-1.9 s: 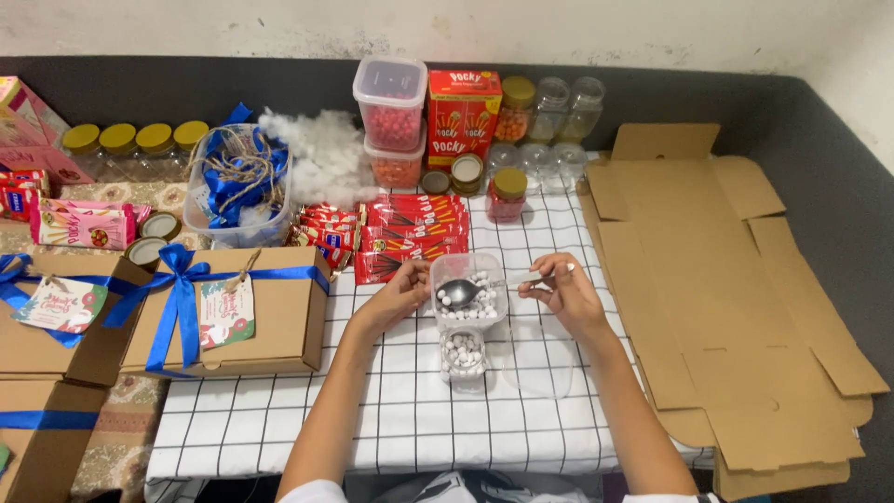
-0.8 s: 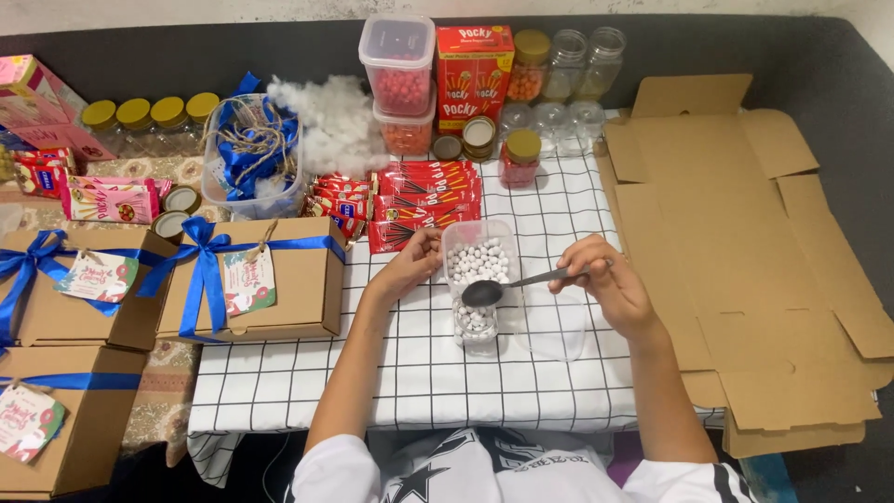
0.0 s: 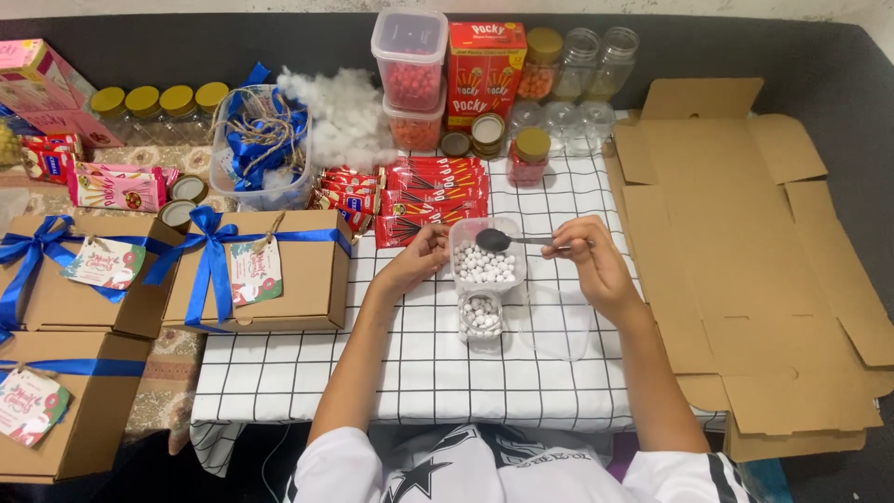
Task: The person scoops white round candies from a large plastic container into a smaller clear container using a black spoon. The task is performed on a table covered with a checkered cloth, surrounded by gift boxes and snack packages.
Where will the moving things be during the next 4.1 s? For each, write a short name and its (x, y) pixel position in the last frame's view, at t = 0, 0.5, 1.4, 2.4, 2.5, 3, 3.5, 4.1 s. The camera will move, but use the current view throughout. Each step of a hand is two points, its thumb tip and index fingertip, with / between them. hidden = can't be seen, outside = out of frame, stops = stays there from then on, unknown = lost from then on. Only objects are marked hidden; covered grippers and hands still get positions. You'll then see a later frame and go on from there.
dark metal spoon: (527, 240) (507, 244) (512, 247) (516, 245) (517, 245) (529, 276) (520, 245) (513, 255)
right hand: (580, 241)/(557, 244) (571, 232)/(549, 239) (580, 230)/(557, 239) (598, 225)/(575, 233) (604, 226)/(579, 233) (626, 251)/(594, 261) (595, 243)/(567, 247) (590, 231)/(561, 241)

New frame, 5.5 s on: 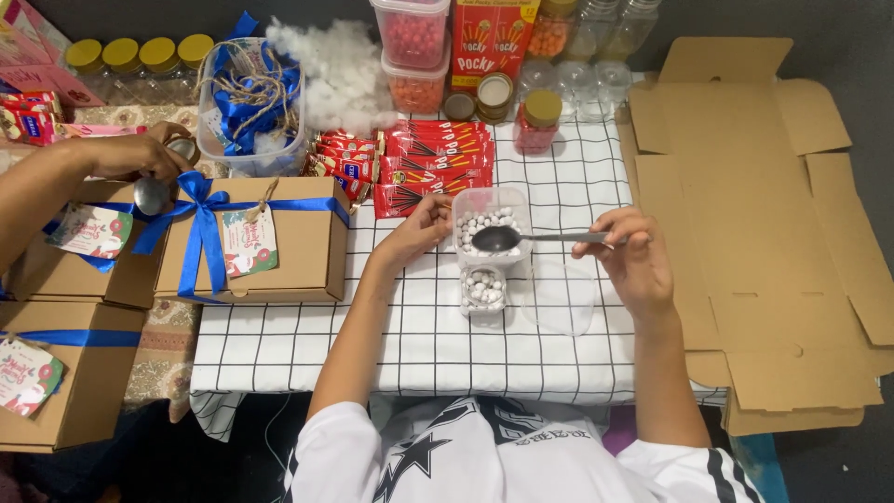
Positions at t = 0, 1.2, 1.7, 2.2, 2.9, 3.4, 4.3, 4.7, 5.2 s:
dark metal spoon: (535, 238) (527, 231) (528, 254) (523, 235) (520, 237) (524, 238) (533, 252) (522, 228) (521, 240)
right hand: (649, 236)/(609, 241) (624, 210)/(595, 219) (636, 235)/(603, 244) (612, 228)/(578, 231) (605, 222)/(576, 230) (617, 217)/(587, 225) (650, 240)/(614, 246) (606, 228)/(576, 231) (616, 219)/(584, 227)

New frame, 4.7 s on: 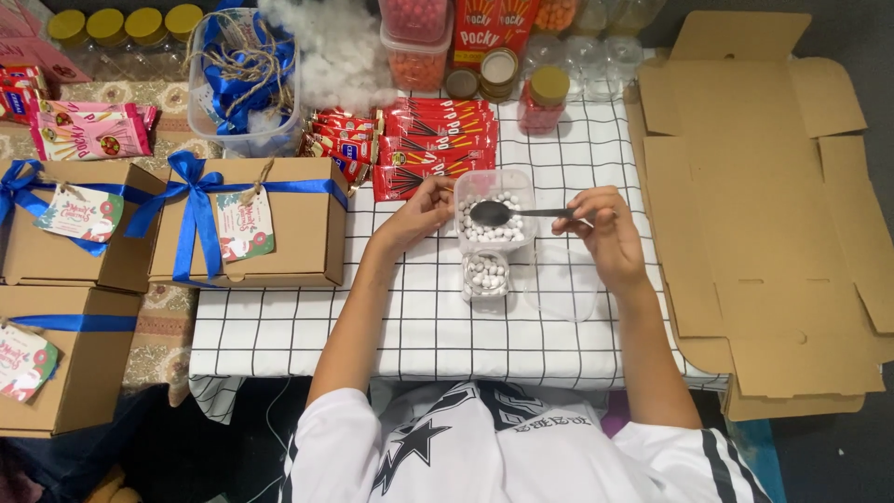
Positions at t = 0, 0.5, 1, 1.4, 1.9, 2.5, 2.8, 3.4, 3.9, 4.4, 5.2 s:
dark metal spoon: (527, 212) (525, 224) (532, 233) (529, 206) (522, 221) (527, 220) (530, 220) (533, 230) (536, 208) (520, 224) (533, 226)
right hand: (614, 213)/(583, 216) (624, 203)/(591, 211) (650, 212)/(615, 219) (614, 209)/(581, 211) (613, 205)/(580, 212) (625, 200)/(593, 208) (631, 199)/(600, 208) (649, 213)/(615, 220) (652, 208)/(615, 212) (613, 213)/(576, 220) (653, 211)/(614, 217)

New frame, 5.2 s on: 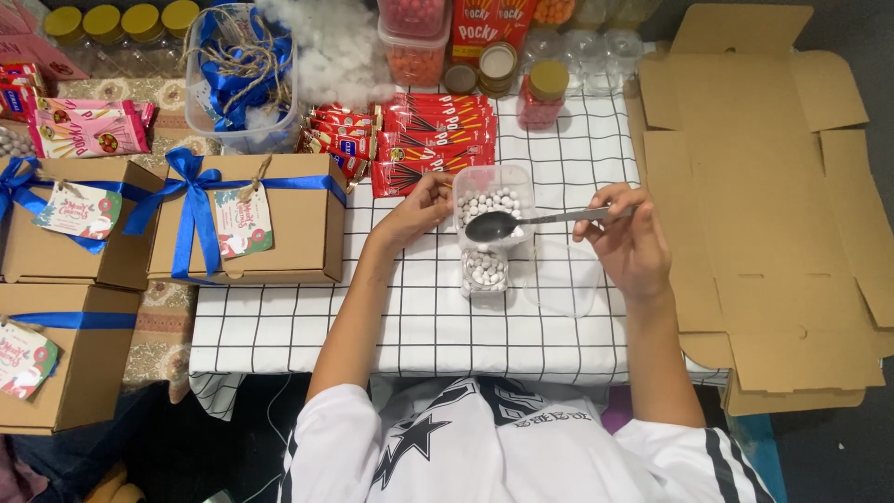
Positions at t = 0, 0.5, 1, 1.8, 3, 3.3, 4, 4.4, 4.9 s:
dark metal spoon: (532, 221) (524, 219) (533, 214) (521, 213) (527, 201) (518, 219) (521, 220) (526, 218) (536, 212)
right hand: (653, 205)/(614, 212) (620, 203)/(582, 209) (642, 196)/(607, 203) (614, 204)/(579, 211) (632, 202)/(597, 205) (611, 206)/(574, 212) (621, 199)/(584, 209) (630, 197)/(593, 206) (651, 198)/(616, 203)

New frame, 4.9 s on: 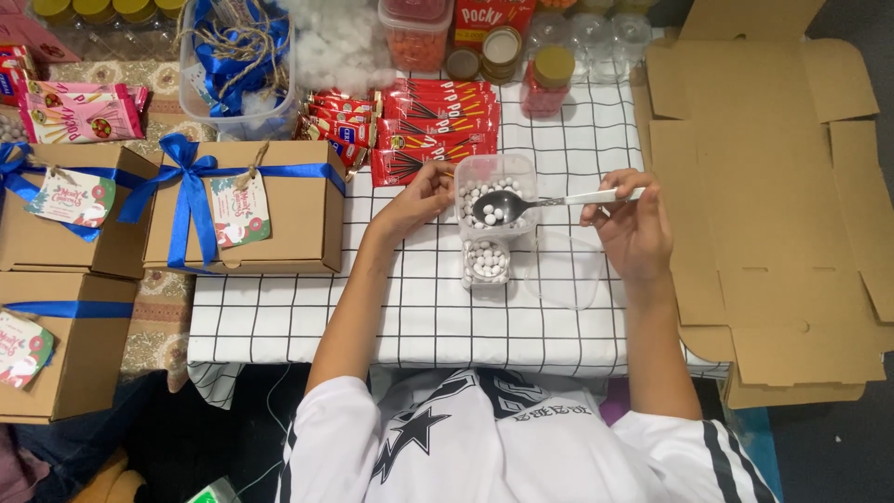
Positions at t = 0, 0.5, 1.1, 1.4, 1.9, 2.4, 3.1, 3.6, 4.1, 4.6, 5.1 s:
dark metal spoon: (539, 203) (537, 200) (533, 212) (534, 205) (530, 205) (533, 216) (522, 217) (527, 208) (533, 206) (538, 219) (523, 203)
right hand: (658, 189)/(622, 195) (639, 193)/(602, 198) (642, 189)/(605, 197) (647, 185)/(613, 192) (637, 187)/(605, 194) (657, 199)/(622, 206) (615, 197)/(579, 204) (633, 189)/(599, 197) (649, 188)/(618, 194) (664, 197)/(626, 206) (622, 196)/(585, 199)

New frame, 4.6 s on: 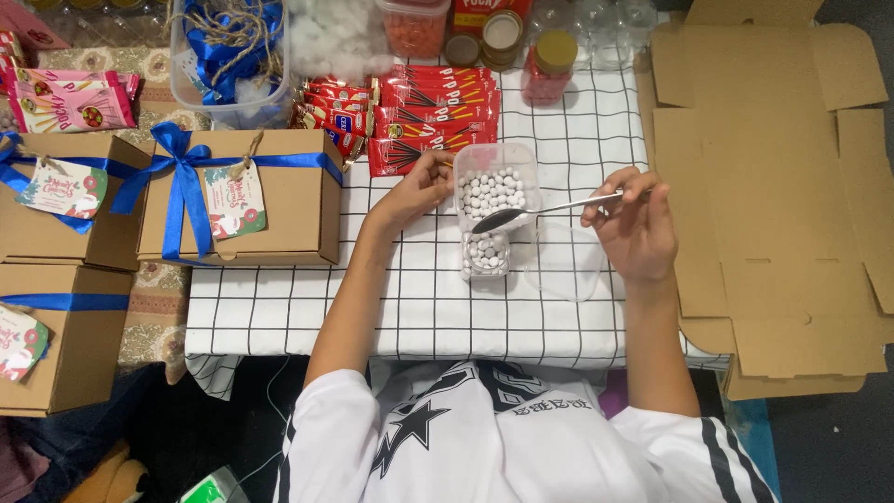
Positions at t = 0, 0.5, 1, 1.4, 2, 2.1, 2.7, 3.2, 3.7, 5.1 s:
dark metal spoon: (539, 211) (524, 194) (524, 200) (527, 200) (531, 190) (531, 182) (522, 161) stops
left hand: (457, 189)/(457, 160) (458, 192)/(458, 160) (456, 190)/(458, 159) (457, 191)/(458, 162) (455, 193)/(458, 160) (456, 191)/(459, 160) (455, 185)/(458, 164) (458, 188)/(460, 157) (454, 179)/(459, 153) (440, 166)/(450, 156)
right hand: (668, 188)/(629, 197) (626, 187)/(587, 191) (633, 186)/(589, 193) (548, 233)/(538, 229) (593, 156)/(571, 164) (593, 143)/(568, 150) (601, 118)/(601, 74) outside (625, 280)/(602, 226) (520, 141)/(505, 151)

